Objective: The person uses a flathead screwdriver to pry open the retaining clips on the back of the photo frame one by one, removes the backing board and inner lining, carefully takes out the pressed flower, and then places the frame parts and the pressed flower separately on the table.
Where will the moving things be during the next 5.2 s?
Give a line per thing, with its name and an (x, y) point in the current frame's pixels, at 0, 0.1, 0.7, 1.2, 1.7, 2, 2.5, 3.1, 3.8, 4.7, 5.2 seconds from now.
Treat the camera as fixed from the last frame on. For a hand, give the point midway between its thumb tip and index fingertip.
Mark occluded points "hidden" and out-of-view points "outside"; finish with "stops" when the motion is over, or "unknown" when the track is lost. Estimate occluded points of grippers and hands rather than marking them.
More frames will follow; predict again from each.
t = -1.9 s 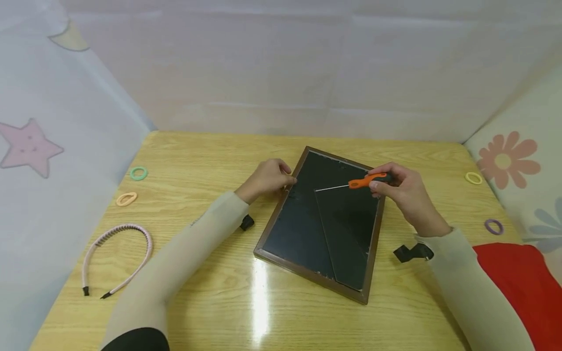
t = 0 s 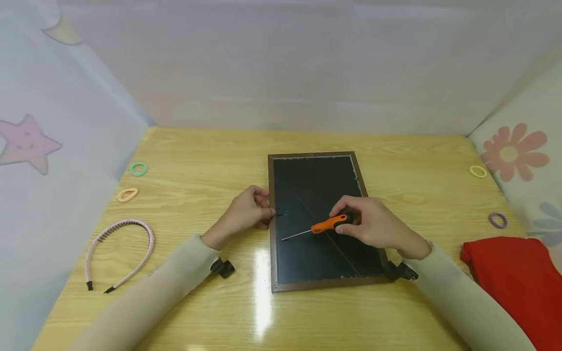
orange and black screwdriver: (322, 226) (322, 228) (322, 233) (319, 236) (307, 228) (285, 222) (265, 222) (282, 215) (298, 226) (271, 218) (296, 208)
left hand: (265, 204) (265, 204) (268, 205) (267, 205) (268, 204) (266, 204) (266, 201) (265, 204) (267, 204) (266, 202) (266, 188)
right hand: (327, 226) (327, 228) (329, 233) (325, 239) (307, 229) (275, 224) (252, 225) (266, 221) (294, 228) (257, 224) (294, 201)

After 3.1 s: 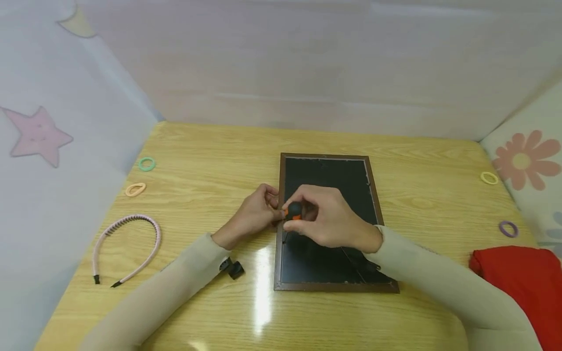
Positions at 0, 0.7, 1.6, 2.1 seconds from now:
orange and black screwdriver: (293, 216) (309, 228) (282, 219) (308, 210)
left hand: (274, 204) (276, 204) (275, 202) (275, 187)
right hand: (277, 222) (304, 229) (268, 224) (305, 202)

